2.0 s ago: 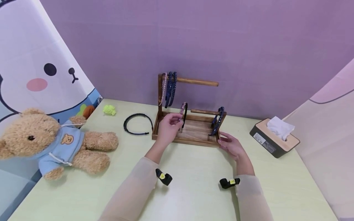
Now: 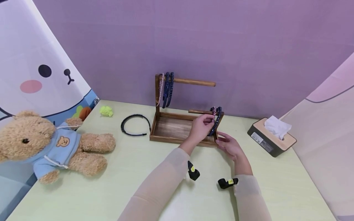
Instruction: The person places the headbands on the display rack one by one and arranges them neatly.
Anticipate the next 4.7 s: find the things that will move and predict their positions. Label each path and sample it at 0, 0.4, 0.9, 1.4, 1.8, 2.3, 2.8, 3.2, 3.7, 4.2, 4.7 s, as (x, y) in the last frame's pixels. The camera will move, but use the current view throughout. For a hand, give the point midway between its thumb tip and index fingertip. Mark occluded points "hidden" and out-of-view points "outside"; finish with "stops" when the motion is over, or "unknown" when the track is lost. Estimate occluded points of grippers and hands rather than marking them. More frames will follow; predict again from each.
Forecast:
left hand: (214, 120) (213, 120) (196, 121) (165, 116) (138, 113) (123, 118) (123, 123) (125, 124) (125, 124) (125, 120) (126, 119)

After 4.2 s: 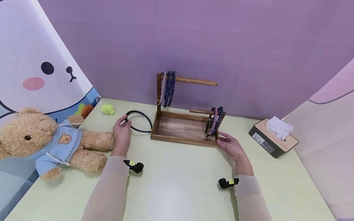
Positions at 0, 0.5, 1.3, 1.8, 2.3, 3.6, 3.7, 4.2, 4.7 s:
dark blue beaded headband: (138, 121) (138, 120) (135, 115) (142, 118) (159, 123) (201, 119) (203, 119) (210, 120) (212, 120)
left hand: (127, 118) (128, 118) (135, 115) (145, 118) (162, 123) (204, 118) (206, 118) (212, 119) (213, 119)

